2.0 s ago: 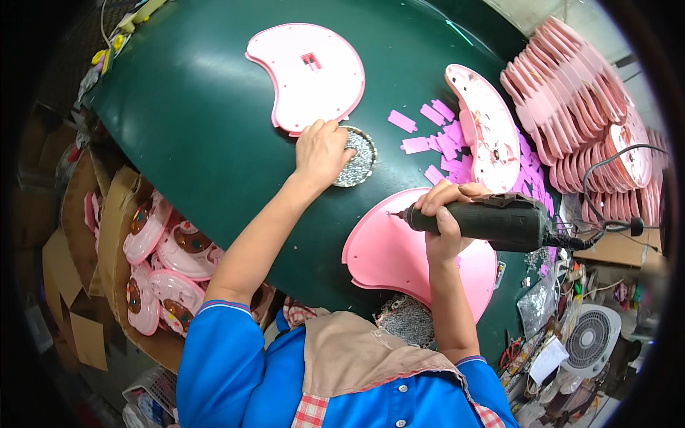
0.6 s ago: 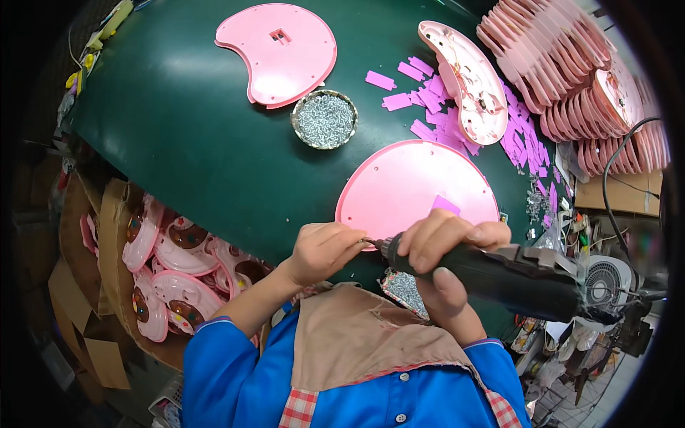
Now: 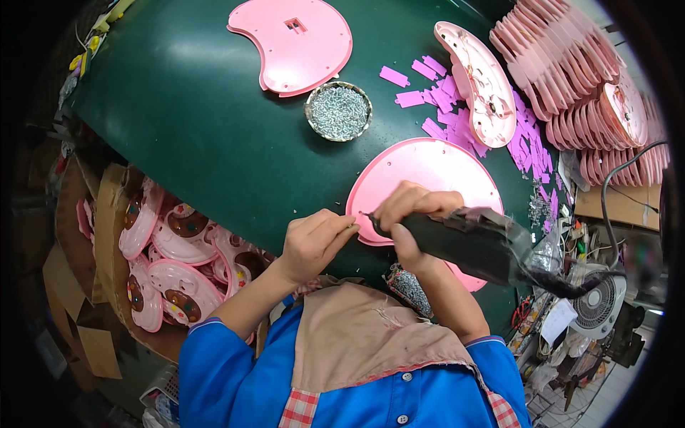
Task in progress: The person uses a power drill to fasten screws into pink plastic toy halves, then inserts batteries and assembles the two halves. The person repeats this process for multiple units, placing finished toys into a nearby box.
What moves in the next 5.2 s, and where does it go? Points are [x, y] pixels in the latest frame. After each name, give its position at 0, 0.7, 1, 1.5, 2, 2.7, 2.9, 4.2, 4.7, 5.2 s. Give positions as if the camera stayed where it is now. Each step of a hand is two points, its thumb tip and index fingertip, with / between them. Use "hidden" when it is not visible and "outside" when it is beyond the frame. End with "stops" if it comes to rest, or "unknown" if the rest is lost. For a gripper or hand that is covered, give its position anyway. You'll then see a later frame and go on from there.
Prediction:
black electric screwdriver: [466, 242] [507, 274] [506, 280] [506, 282] [459, 221] [521, 287] [522, 282] [526, 308] [523, 299] [550, 314]
left hand: [357, 229]/[352, 223] [371, 239]/[372, 230] [367, 242]/[369, 232] [367, 244]/[367, 236] [356, 237]/[352, 230] [335, 220]/[314, 207] [333, 199]/[324, 200] [324, 218]/[314, 220] [388, 271]/[388, 269] [449, 267]/[454, 264]
right hand: [391, 222]/[422, 206] [431, 265]/[474, 227] [431, 271]/[476, 233] [428, 273]/[472, 238] [387, 215]/[405, 192] [463, 274]/[499, 239] [463, 262]/[500, 236] [490, 291]/[520, 271] [484, 272]/[513, 262] [515, 294]/[543, 281]

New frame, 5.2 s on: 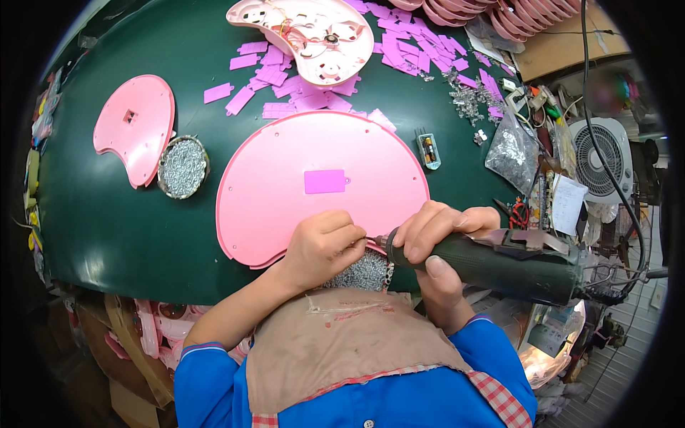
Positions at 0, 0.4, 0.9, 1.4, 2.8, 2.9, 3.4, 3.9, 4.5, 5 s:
black electric screwdriver: [498, 263] [486, 140] [495, 145] [523, 240] [522, 218] [509, 210] [536, 256] [501, 273] [544, 202] [521, 141]
pink toy with purple battery cover: [321, 182] [321, 182] [321, 182] [321, 182] [321, 182] [321, 182] [321, 182] [321, 182] [264, 213] [147, 365]
left hand: [361, 241]/[361, 236] [313, 135]/[323, 124] [357, 177]/[365, 183] [353, 219]/[358, 209] [351, 270]/[356, 265] [360, 268]/[360, 262] [398, 233]/[401, 225] [398, 262]/[390, 243] [219, 207]/[188, 191] [150, 364]/[136, 363]
right hand: [420, 259]/[461, 219] [408, 124]/[446, 93] [432, 137]/[465, 96] [451, 242]/[493, 186] [461, 186]/[501, 171] [448, 182]/[486, 169] [498, 241]/[532, 212] [453, 251]/[486, 237] [547, 199]/[566, 195] [498, 162]/[519, 146]

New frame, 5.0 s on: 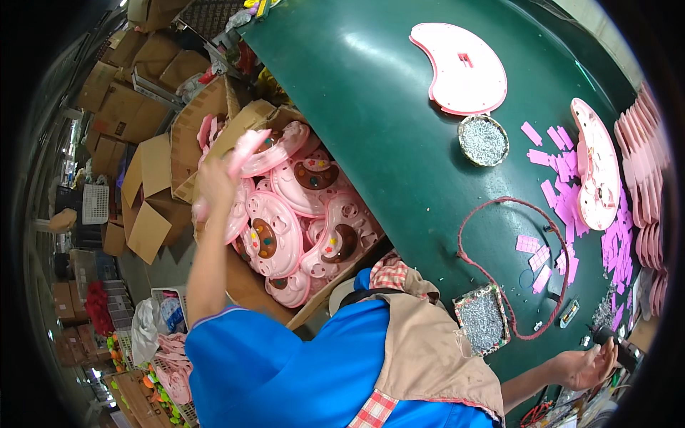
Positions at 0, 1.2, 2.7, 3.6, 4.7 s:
black electric screwdriver: [619, 349] [597, 385] stops
pink crescent back panel: [463, 67] [465, 70] [563, 197] [539, 196] [578, 208]
pale pink toy shell with wiring: [597, 166] [563, 209] [550, 277] stops
left hand: [241, 175]/[233, 159] [442, 86]/[468, 72] [532, 192]/[523, 193] [506, 159]/[517, 182] [544, 226]/[532, 198]
right hand: [598, 352]/[612, 354] [561, 309]/[569, 296] [519, 230]/[515, 230] [510, 236]/[523, 215] [528, 234]/[522, 235]

